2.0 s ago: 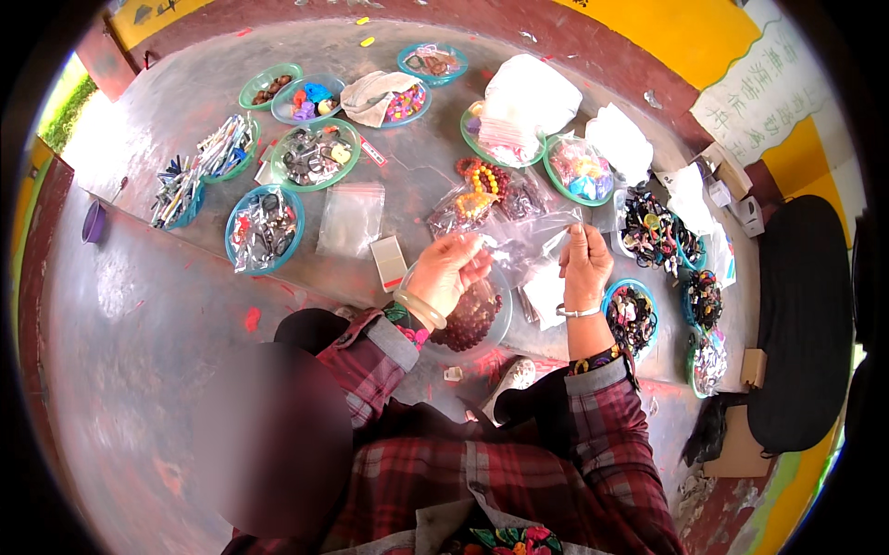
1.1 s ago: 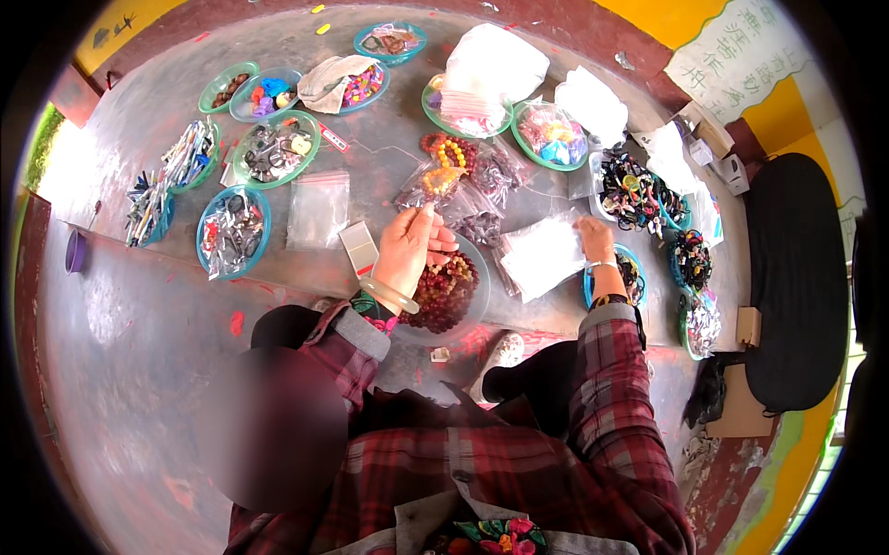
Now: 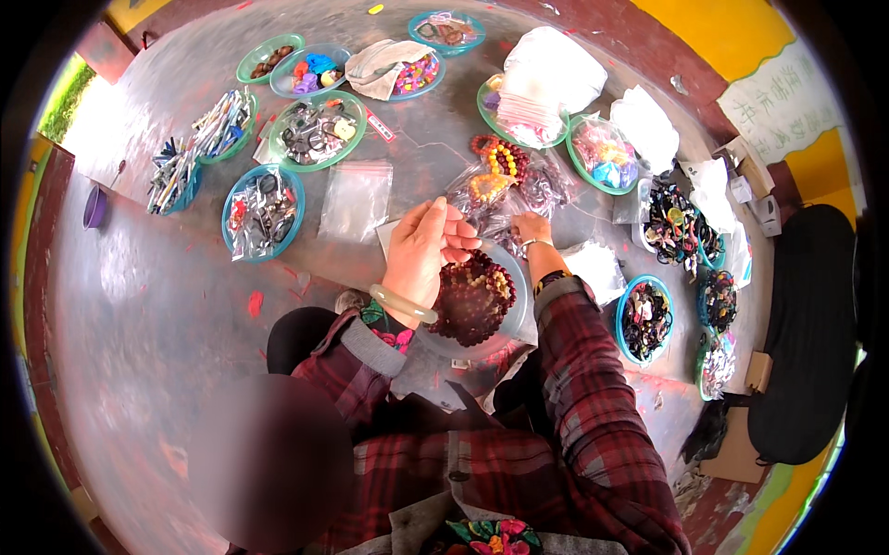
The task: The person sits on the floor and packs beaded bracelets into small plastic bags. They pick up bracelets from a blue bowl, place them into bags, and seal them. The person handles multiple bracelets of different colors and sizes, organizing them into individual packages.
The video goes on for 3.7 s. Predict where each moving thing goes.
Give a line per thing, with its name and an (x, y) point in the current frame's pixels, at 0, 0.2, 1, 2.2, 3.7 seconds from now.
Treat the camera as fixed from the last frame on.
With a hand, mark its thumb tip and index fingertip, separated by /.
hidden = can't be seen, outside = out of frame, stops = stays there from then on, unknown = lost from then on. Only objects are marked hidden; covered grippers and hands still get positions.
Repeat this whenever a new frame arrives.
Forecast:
clear plastic zip bag: (496, 226) (499, 225) (499, 237) (480, 284) (532, 271)
dark red bead bracelet: (497, 233) (499, 236) (474, 248) (473, 312) hidden
left hand: (436, 203)/(454, 215) (438, 203)/(454, 216) (458, 225)/(466, 219) (465, 262)/(459, 261) (472, 231)/(479, 233)
right hand: (509, 216)/(511, 221) (521, 199)/(520, 201) (551, 243)/(535, 235) (505, 259)/(503, 252) (585, 220)/(575, 232)

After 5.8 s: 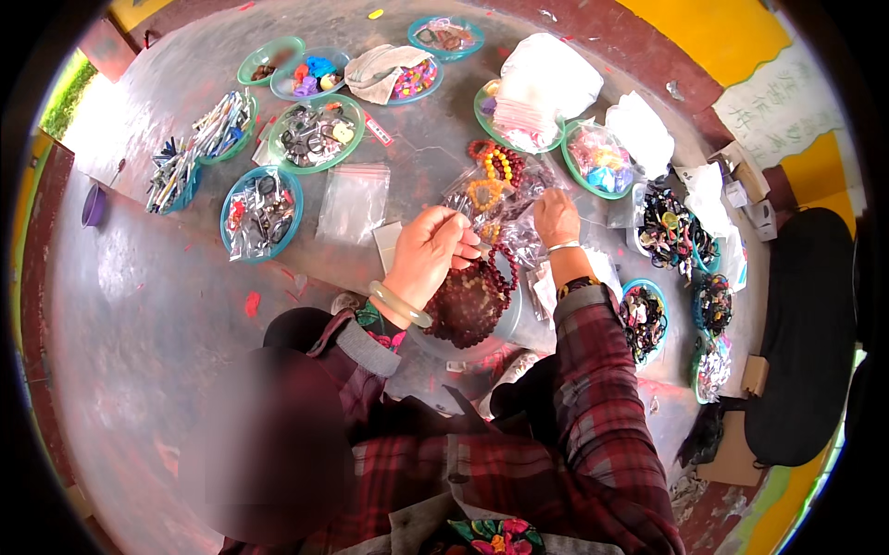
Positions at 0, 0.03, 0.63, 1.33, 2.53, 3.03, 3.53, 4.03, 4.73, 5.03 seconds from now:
clear plastic zip bag: (515, 212) (518, 206) (494, 246) (488, 290) (484, 265) (474, 277) (510, 261) (525, 246) (581, 280) (562, 283)
dark red bead bracelet: (514, 218) (517, 212) (491, 248) (495, 293) (482, 282) (470, 309) stops
left hand: (461, 218)/(467, 225) (462, 218)/(469, 225) (466, 221)/(484, 215) (479, 258)/(490, 260) (443, 265)/(445, 265) (450, 266)/(458, 243) (470, 276)/(468, 277) (468, 227)/(473, 234) (451, 194)/(462, 203) (439, 191)/(453, 199)
right hand: (542, 202)/(543, 198) (547, 197)/(548, 196) (551, 255)/(542, 252) (522, 242)/(512, 239) (518, 242)/(519, 240) (483, 275)/(481, 265) (552, 236)/(553, 226) (586, 231)/(583, 228) (620, 263)/(624, 260) (579, 232)/(585, 224)

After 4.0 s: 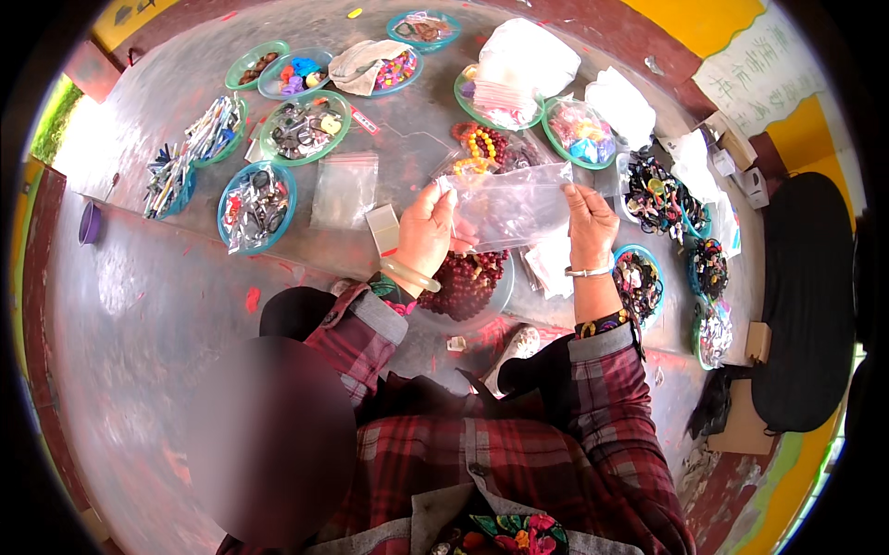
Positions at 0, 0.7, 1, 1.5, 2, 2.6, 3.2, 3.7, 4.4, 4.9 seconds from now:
clear plastic zip bag: (510, 208) (573, 250) (554, 254) hidden hidden hidden hidden hidden hidden hidden
clear plastic zip bag: (463, 175) (463, 175) (463, 175) (463, 175) (467, 167) (502, 190) (479, 246) (466, 233) (467, 255) (457, 270)
amber yellow bead bracelet: (469, 166) (469, 166) (469, 166) (469, 166) (473, 164) (513, 190) (480, 255) (467, 253) (473, 268) (486, 292)
left hand: (454, 193)/(459, 200) (434, 160)/(446, 168) (422, 157)/(436, 165) (407, 169)/(420, 178) (413, 176)/(424, 183) (458, 208)/(466, 212) (455, 216)/(459, 217) (435, 224)/(437, 217) (444, 259)/(444, 245) (444, 252)/(450, 251)
right hand: (568, 190)/(565, 188) (610, 230)/(613, 227) (567, 203)/(572, 196) (495, 170)/(494, 173) (496, 151)/(487, 145) (565, 183)/(538, 161) (509, 234)/(498, 222) (504, 234)/(502, 233) (481, 240)/(482, 239) (492, 243)/(491, 244)

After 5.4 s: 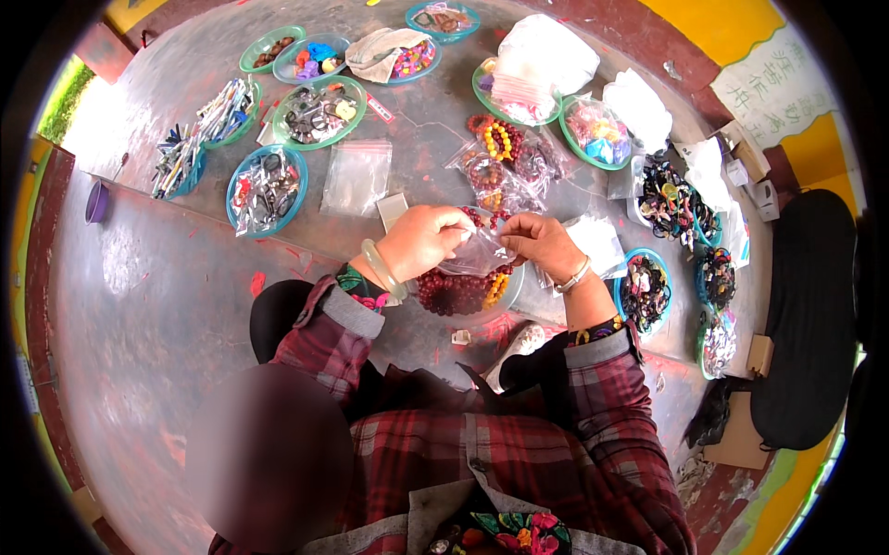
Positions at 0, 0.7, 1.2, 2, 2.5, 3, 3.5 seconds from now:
clear plastic zip bag: (476, 251) (534, 228) (602, 216) (589, 245) (592, 218) hidden hidden
plastic bag with amber and dark red beads: (511, 196) (511, 196) (511, 196) (511, 196) (508, 187) (512, 172) (320, 145)
left hand: (465, 237)/(469, 233) (488, 246)/(489, 235) (478, 198)/(481, 208) (476, 182)/(482, 191) (455, 171)/(464, 178) (453, 174)/(461, 181) (443, 189)/(480, 197)
right hand: (503, 239)/(501, 237) (551, 211)/(549, 215) (596, 193)/(590, 197) (621, 229)/(626, 229) (514, 195)/(519, 192) (527, 154)/(524, 154) (550, 158)/(531, 152)

